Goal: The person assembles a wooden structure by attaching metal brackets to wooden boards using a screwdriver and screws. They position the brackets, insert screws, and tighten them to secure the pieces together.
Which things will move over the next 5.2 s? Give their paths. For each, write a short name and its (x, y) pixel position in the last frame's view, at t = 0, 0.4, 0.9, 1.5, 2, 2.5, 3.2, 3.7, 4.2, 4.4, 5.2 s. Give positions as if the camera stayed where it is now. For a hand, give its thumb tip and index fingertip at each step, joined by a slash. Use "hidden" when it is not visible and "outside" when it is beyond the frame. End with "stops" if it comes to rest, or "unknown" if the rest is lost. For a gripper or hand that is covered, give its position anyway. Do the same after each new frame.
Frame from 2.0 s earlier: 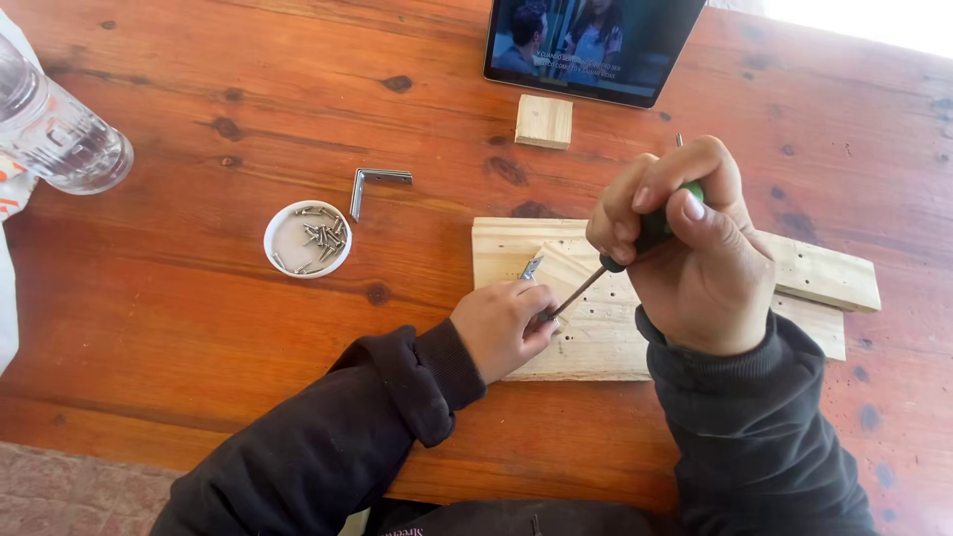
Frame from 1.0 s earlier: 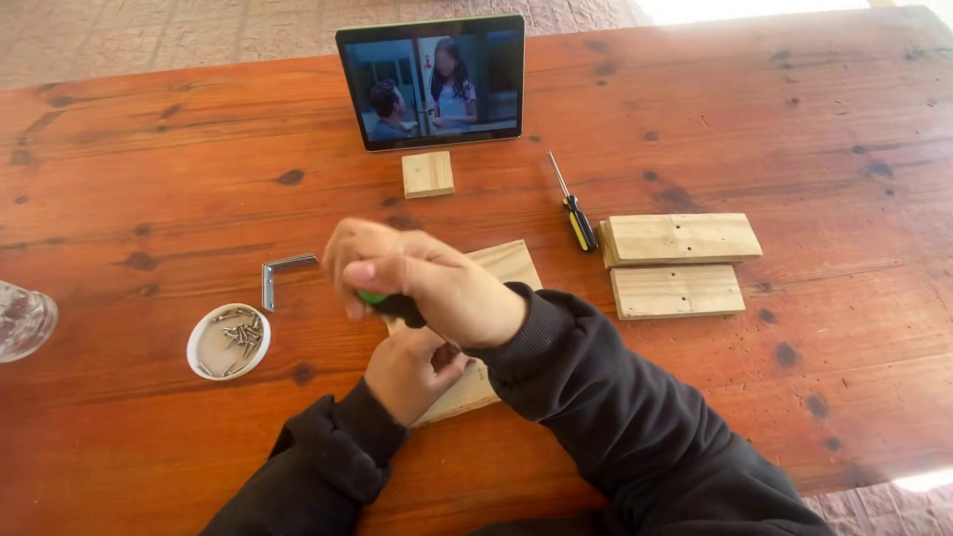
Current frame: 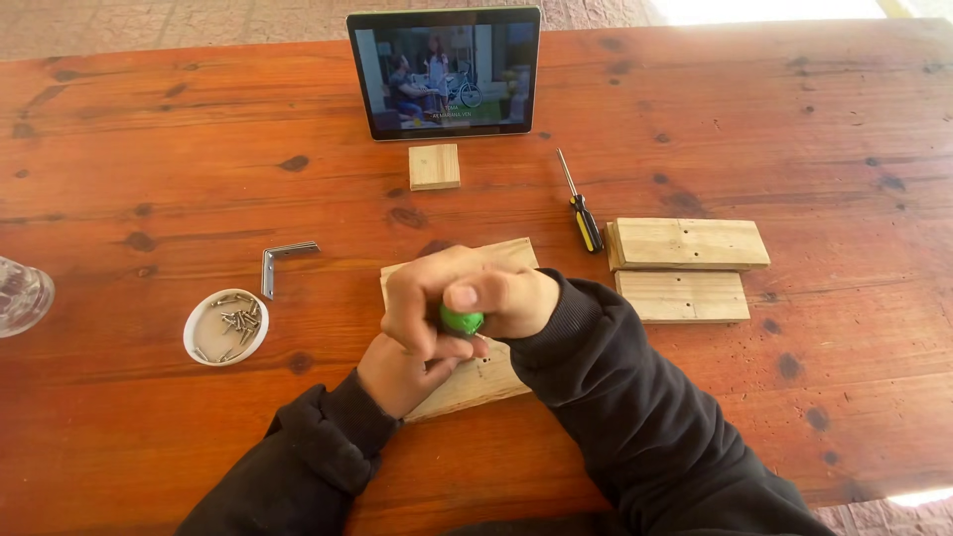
green and black screwdriver: (462, 320) (425, 285) (431, 288) (418, 287) (422, 273) (426, 268) (420, 274) (415, 270) (413, 271) (404, 277) (416, 269)
right hand: (456, 292)/(425, 349) (410, 225)/(390, 243) (432, 208)/(412, 268) (406, 220)/(388, 267) (416, 225)/(423, 215) (423, 201)/(396, 239) (416, 191)/(391, 256) (413, 216)/(408, 223) (409, 224)/(425, 215) (411, 219)/(384, 239) (431, 231)/(432, 207)

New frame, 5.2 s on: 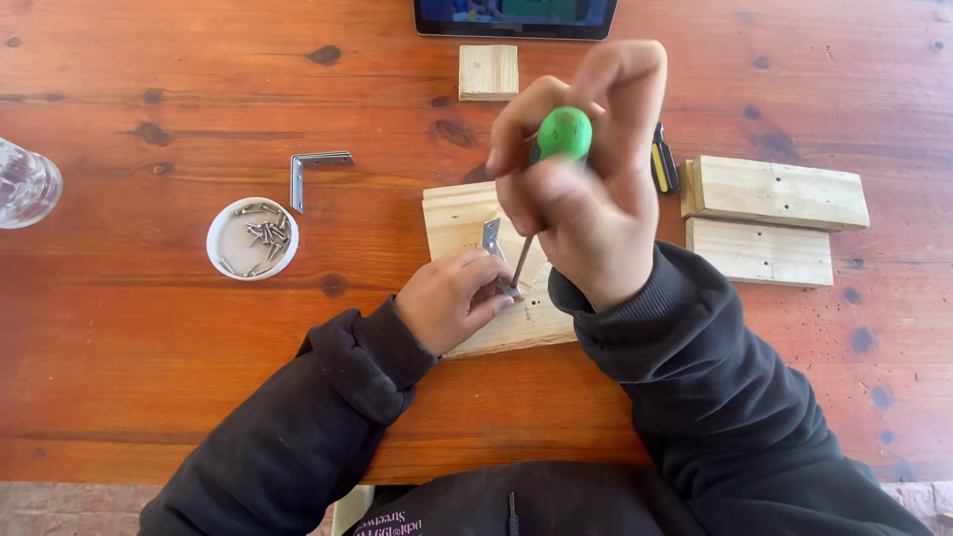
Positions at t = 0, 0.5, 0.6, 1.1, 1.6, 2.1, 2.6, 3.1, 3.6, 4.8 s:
green and black screwdriver: (545, 186) (561, 181) (552, 186) (527, 183) (534, 180) (576, 158) (629, 143) (575, 158) (558, 165) (671, 109)
metal corner bracket: (491, 244) (491, 245) (492, 244) (491, 243) (493, 244) (493, 241) (502, 242) (491, 259) (491, 259) (334, 154)
small metal screw: (514, 286) (513, 287) (512, 287) (512, 287) (512, 289) (513, 286) (488, 274) (455, 258) (248, 204) hidden
left hand: (509, 298)/(508, 286) (507, 302)/(506, 288) (506, 301)/(506, 287) (507, 300)/(506, 286) (509, 305)/(504, 287) (512, 292)/(514, 284) (506, 288)/(492, 286) (442, 257)/(449, 253) (268, 212)/(258, 196) (342, 160)/(322, 134)
right hand: (600, 128)/(567, 100) (615, 110)/(539, 83) (572, 127)/(587, 99) (580, 161)/(524, 93) (573, 111)/(536, 114) (652, 43)/(542, 85) (749, 46)/(615, 67) (662, 85)/(562, 103) (535, 158)/(538, 139) (654, 111)/(633, 81)

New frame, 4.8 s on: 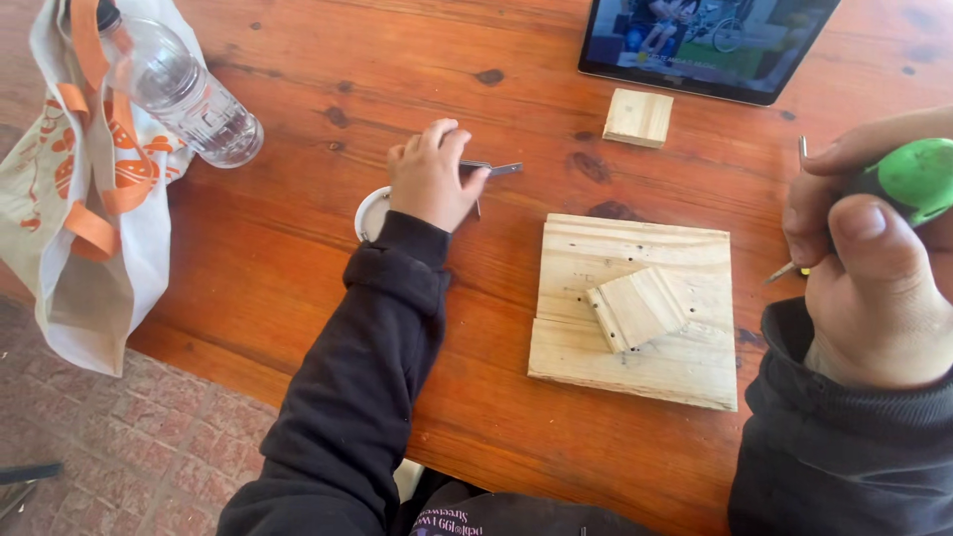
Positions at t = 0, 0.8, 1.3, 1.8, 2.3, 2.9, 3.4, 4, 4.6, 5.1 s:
green and black screwdriver: (864, 201) (825, 224) (678, 328) (854, 361) outside (904, 329) (788, 345) (796, 351) stops
metal corner bracket: (479, 168) (460, 166) hidden hidden hidden hidden hidden hidden hidden hidden
small wooden block with holes: (637, 308) (637, 308) (620, 318) (769, 347) (920, 374) stops
left hand: (480, 174)/(470, 148) (450, 176)/(456, 160) (546, 230)/(555, 208) (557, 274)/(574, 245) (528, 353)/(580, 263) (525, 399)/(599, 286) (544, 389)/(599, 278) (613, 344)/(621, 294) (620, 321)/(623, 284) (631, 266)/(619, 200)
right hand: (848, 200)/(821, 165) (777, 210)/(778, 179) (642, 364)/(625, 279) (781, 398)/(785, 316) (910, 419)/outside (906, 367)/(862, 355) (781, 408)/(759, 379) (679, 394)/(698, 369) (647, 363)/(679, 343) (639, 299)/(693, 243)

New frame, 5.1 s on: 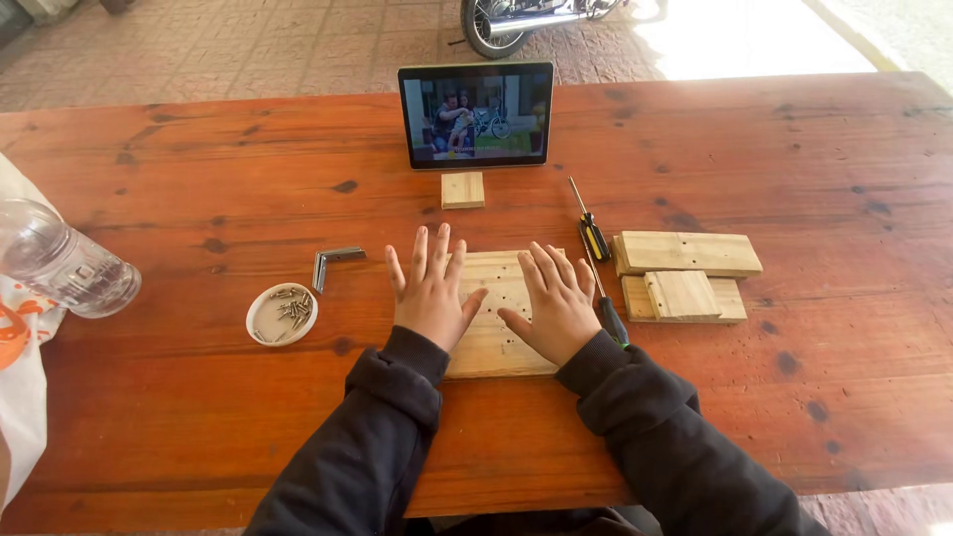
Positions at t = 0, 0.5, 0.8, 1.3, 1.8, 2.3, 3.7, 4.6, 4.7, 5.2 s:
left hand: (486, 291)/(462, 247) (499, 297)/(501, 267) (363, 260)/(423, 230) (493, 311)/(476, 274) (459, 318)/(445, 277) (364, 317)/(351, 280) (497, 347)/(500, 330) (475, 349)/(469, 363) (468, 353)/(445, 372) (465, 357)/(453, 379)
right hand: (502, 314)/(521, 261) (531, 279)/(517, 249) (644, 250)/(580, 232) (501, 328)/(525, 270) (489, 330)/(511, 276) (396, 361)/(406, 298) (525, 339)/(531, 294) (529, 355)/(571, 367) (535, 359)/(572, 371) (543, 351)/(569, 361)

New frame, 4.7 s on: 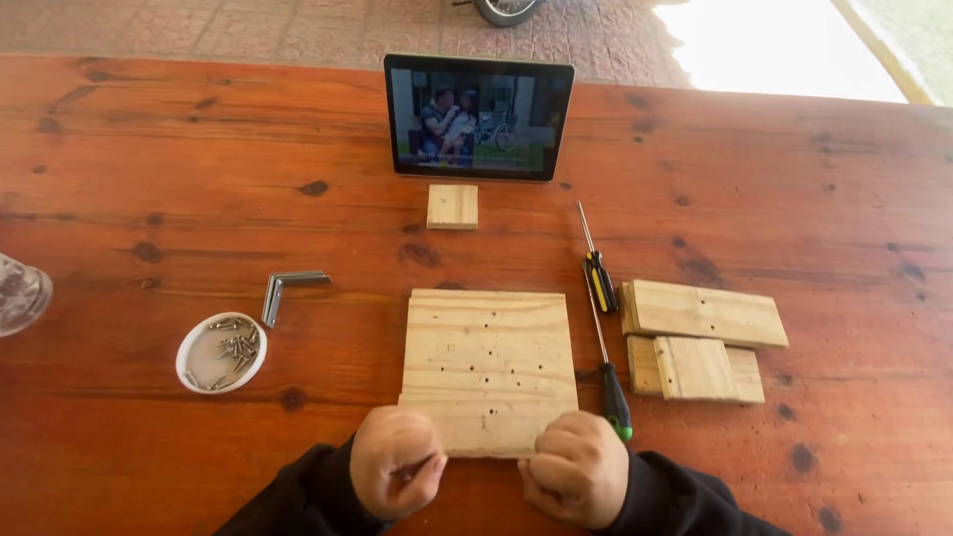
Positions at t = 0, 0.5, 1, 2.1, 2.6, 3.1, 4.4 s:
wooden plank with two holes: (706, 314) (706, 314) (706, 314) (706, 314) (706, 314) (706, 314) (594, 337)
left hand: (440, 444)/(409, 468) (434, 464)/(418, 482) (463, 443)/(471, 369) (429, 305)/(437, 295) (452, 322)/(457, 294) (451, 324)/(455, 294) (447, 315)/(454, 286)
right hand: (520, 454)/(563, 475) (531, 447)/(560, 460) (513, 454)/(513, 383) (653, 402)/(700, 361) (667, 410)/(711, 356) (683, 389)/(737, 350) (630, 385)/(660, 326)

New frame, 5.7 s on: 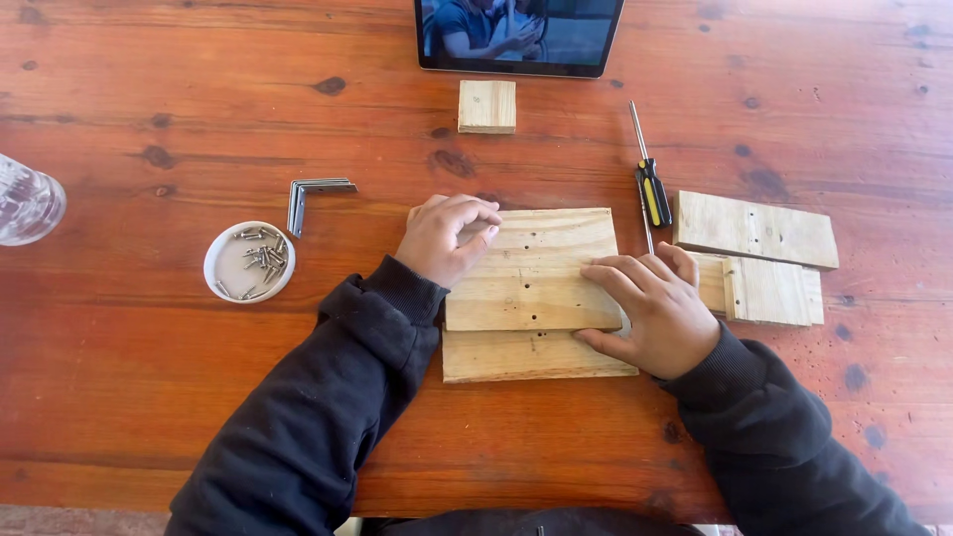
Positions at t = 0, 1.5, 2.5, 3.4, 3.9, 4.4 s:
white dish of screws: (249, 262) (249, 262) (249, 262) (264, 258) (366, 282) (392, 271)
left hand: (490, 233)/(494, 228) (492, 232)/(493, 233) (349, 212)/(355, 209) (294, 293)/(262, 218) (390, 324)/(382, 243) (414, 311)/(409, 243)

